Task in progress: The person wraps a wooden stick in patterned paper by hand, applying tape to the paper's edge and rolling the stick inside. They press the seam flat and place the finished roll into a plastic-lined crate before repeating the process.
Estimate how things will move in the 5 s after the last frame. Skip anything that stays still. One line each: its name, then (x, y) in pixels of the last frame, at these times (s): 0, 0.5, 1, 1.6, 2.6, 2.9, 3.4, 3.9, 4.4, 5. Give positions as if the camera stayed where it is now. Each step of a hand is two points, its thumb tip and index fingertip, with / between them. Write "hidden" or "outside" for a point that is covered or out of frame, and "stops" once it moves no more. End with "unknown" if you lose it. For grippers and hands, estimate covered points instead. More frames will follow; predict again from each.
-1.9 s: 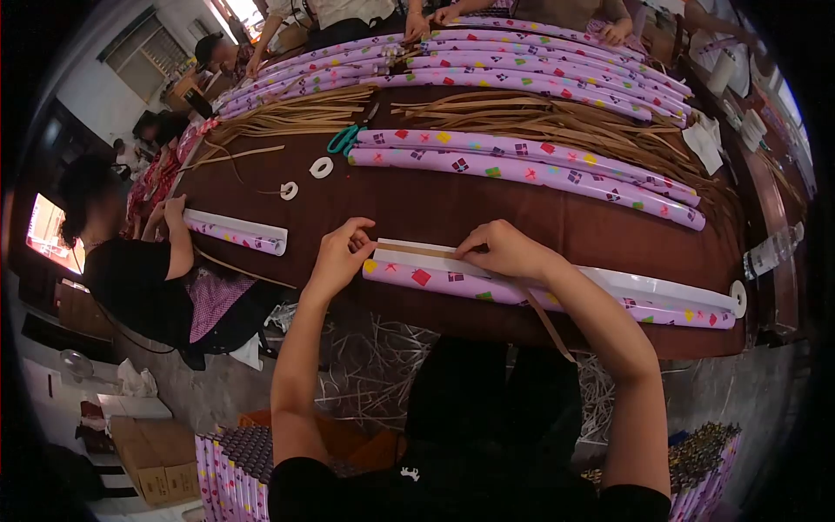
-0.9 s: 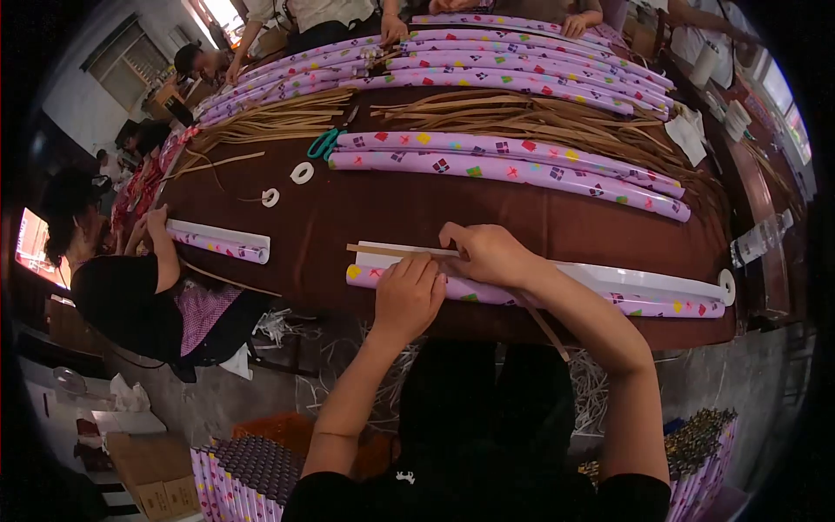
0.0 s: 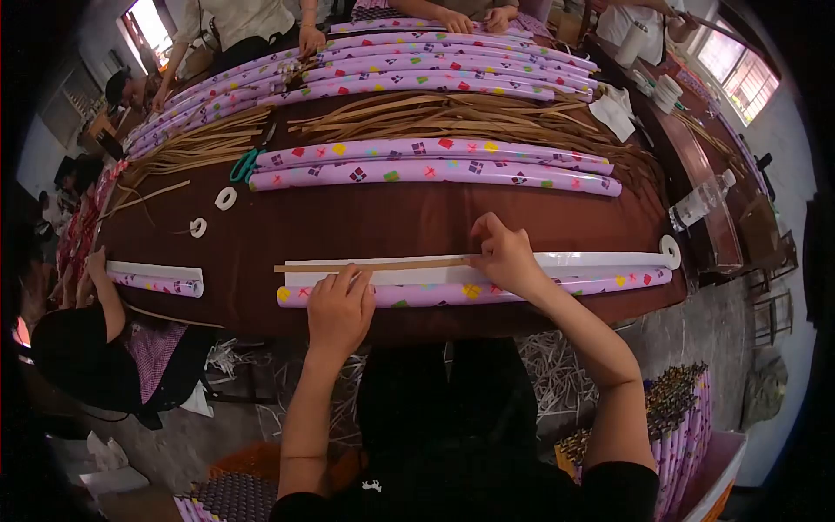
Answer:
purple patterned wrapping paper: (476, 284) (485, 284) (499, 283) (500, 290) (500, 294) (496, 294) (481, 291) (490, 290) (482, 291) (468, 293)
long flat brown strip: (470, 260) (473, 261) (499, 258) (505, 264) (501, 266) (497, 268) (479, 268) (490, 266) (479, 266) (465, 267)
left hand: (370, 289)/(367, 273) (388, 288)/(377, 273) (477, 291)/(464, 270) (438, 301)/(426, 274) (435, 299)/(430, 272) (434, 297)/(430, 273) (436, 299)/(429, 275) (437, 301)/(430, 273) (438, 304)/(427, 273) (441, 313)/(430, 286)
right hand: (468, 263)/(478, 236) (467, 265)/(476, 236) (495, 264)/(502, 237) (681, 267)/(678, 275) (649, 263)/(648, 262) (641, 261)/(642, 262) (644, 260)/(658, 256) (584, 276)/(593, 247) (535, 302)/(541, 273) (495, 267)/(484, 252)

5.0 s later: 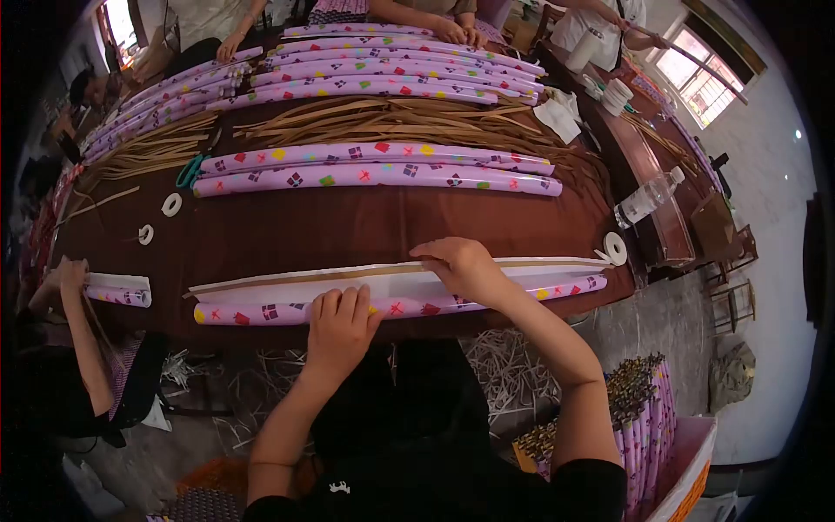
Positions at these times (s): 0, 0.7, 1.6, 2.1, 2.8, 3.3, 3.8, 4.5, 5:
purple patterned wrapping paper: (402, 295) (404, 295) (405, 272) (397, 278) (394, 296) (401, 301) (409, 306) (403, 292) (403, 288)
long flat brown strip: (398, 269) (400, 271) (398, 253) (387, 256) hidden hidden hidden hidden hidden
left hand: (377, 315)/(364, 288) (375, 326)/(368, 291) (373, 299)/(378, 271) (379, 306)/(376, 274) (369, 323)/(368, 309) (373, 308)/(394, 276) (366, 320)/(390, 281) (358, 309)/(382, 270) (357, 302)/(383, 267)
right hand: (429, 268)/(417, 253) (441, 288)/(435, 263) (427, 293)/(424, 266) (420, 265)/(425, 237) (430, 293)/(415, 280) (442, 307)/(420, 294) (441, 319)/(423, 296) (435, 301)/(416, 277) (431, 301)/(408, 271)

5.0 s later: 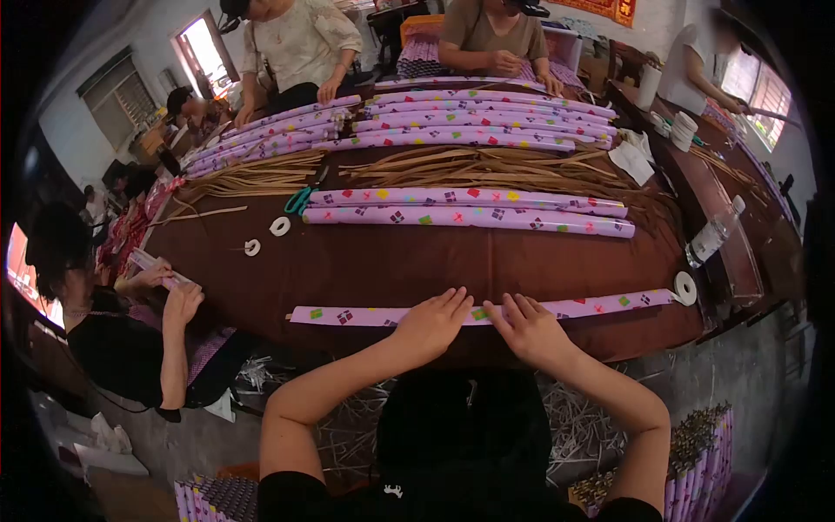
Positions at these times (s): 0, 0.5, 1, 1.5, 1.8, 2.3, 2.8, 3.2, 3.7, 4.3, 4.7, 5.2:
purple patterned wrapping paper: (485, 315) (523, 308) (521, 312) (516, 312) (515, 312) (503, 309) (495, 309) (497, 309) (495, 309) (484, 308) (479, 307) (494, 306)
left hand: (443, 325)/(469, 295) (445, 317)/(470, 295) (432, 319)/(459, 298) (424, 318)/(455, 297) (426, 318)/(455, 297) (432, 314)/(459, 292) (440, 316)/(461, 292) (449, 321)/(463, 293) (453, 312)/(462, 294) stops
right hand: (509, 328)/(491, 299) (494, 327)/(486, 300) (540, 324)/(540, 294) (660, 297)/(656, 308) (661, 296)/(654, 307) (660, 294)/(659, 300) (658, 294)/(658, 304) (658, 294)/(658, 303) (658, 296)/(663, 304) (631, 313)/(636, 309) (498, 323)/(493, 306) (509, 332)/(500, 311)

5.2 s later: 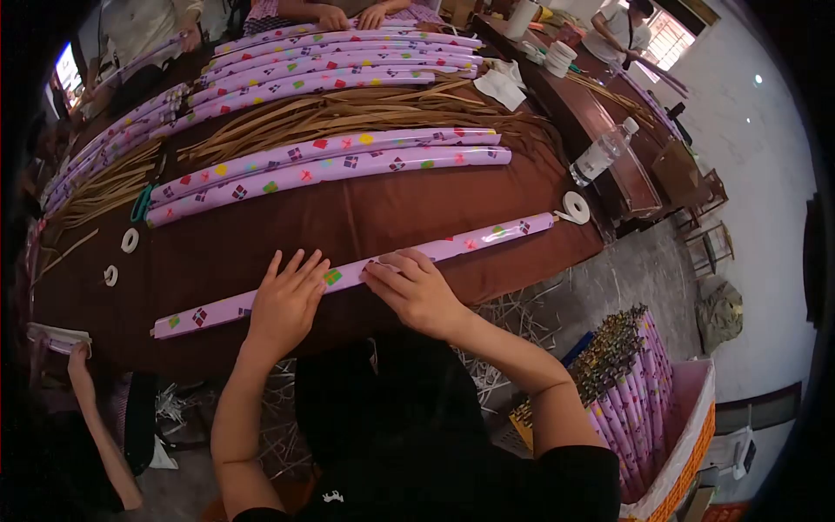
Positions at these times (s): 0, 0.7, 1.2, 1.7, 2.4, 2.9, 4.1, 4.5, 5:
purple patterned wrapping paper: (365, 270) (367, 275) (365, 272) (371, 273) (382, 269) (368, 269) (377, 264) (387, 262) (387, 260)
left hand: (322, 287)/(325, 262) (323, 292)/(326, 267) (323, 289)/(325, 264) (322, 290)/(326, 266) (321, 286)/(326, 263) (321, 284)/(326, 261) (399, 253)/(377, 215) (398, 253)/(372, 218) (398, 253)/(370, 216)
right hand: (391, 295)/(374, 275) (440, 276)/(421, 280) (407, 269)/(399, 278) (477, 259)/(464, 261) (489, 252)/(475, 254) (476, 261)/(459, 235) (460, 273)/(439, 243) (400, 301)/(399, 239) (519, 239)/(536, 206)

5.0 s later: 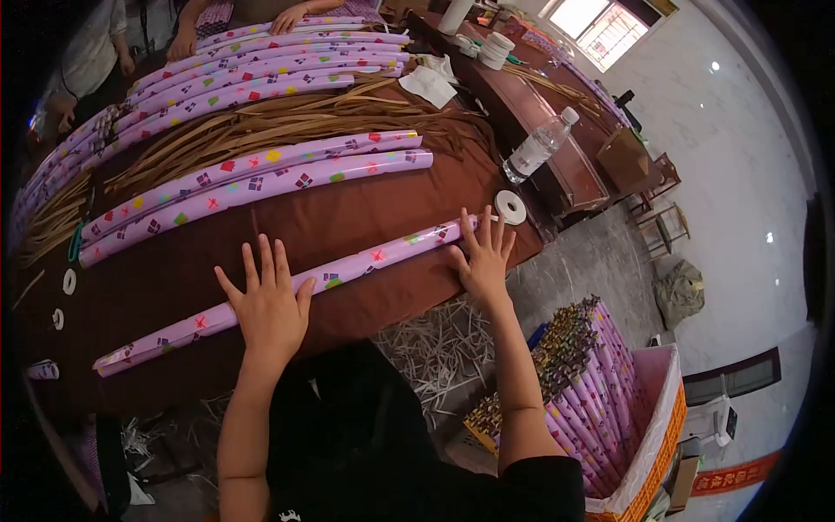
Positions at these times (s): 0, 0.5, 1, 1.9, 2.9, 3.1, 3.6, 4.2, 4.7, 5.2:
right hand: (443, 250)/(460, 212) (342, 299)/(345, 244) (485, 221)/(497, 218) (467, 221)/(477, 210) (485, 220)/(486, 207) (481, 217)/(487, 209) (468, 223)/(483, 209) (476, 222)/(487, 209) (469, 216)/(483, 208) (481, 222)/(494, 212)

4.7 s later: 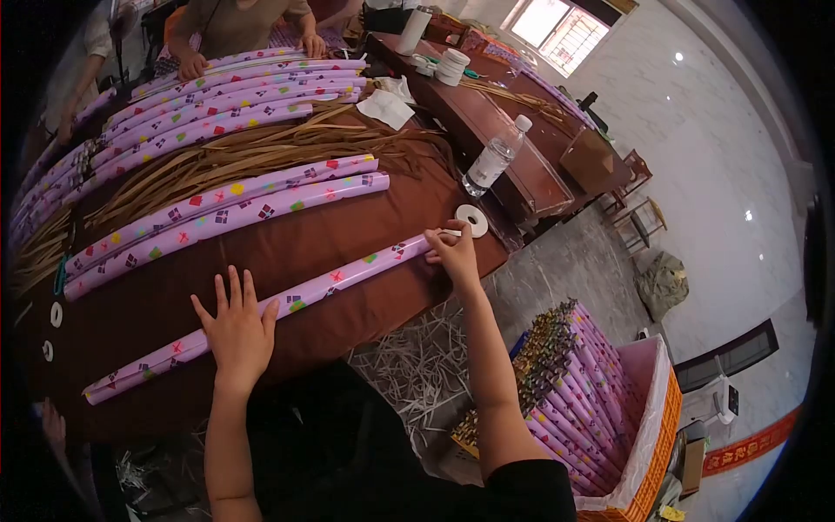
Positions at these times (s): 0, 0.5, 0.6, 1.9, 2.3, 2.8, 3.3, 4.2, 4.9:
purple patterned wrapping paper: (269, 309) (269, 309) (271, 309) (244, 323) (229, 332) (217, 338) (219, 338) (229, 332) (222, 334)
left hand: (270, 302)/(242, 274) (271, 301)/(242, 273) (272, 302)/(241, 274) (264, 296)/(236, 274) (240, 307)/(212, 291) (127, 368)/(105, 357) (90, 390)/(74, 385) stops
right hand: (427, 233)/(442, 224) (440, 238)/(453, 227) (401, 262)/(429, 233) (317, 271)/(319, 253) (325, 274)/(322, 256) (328, 271)/(326, 254) (327, 270)/(326, 255) (130, 434)/(105, 385) (214, 363)/(219, 308)

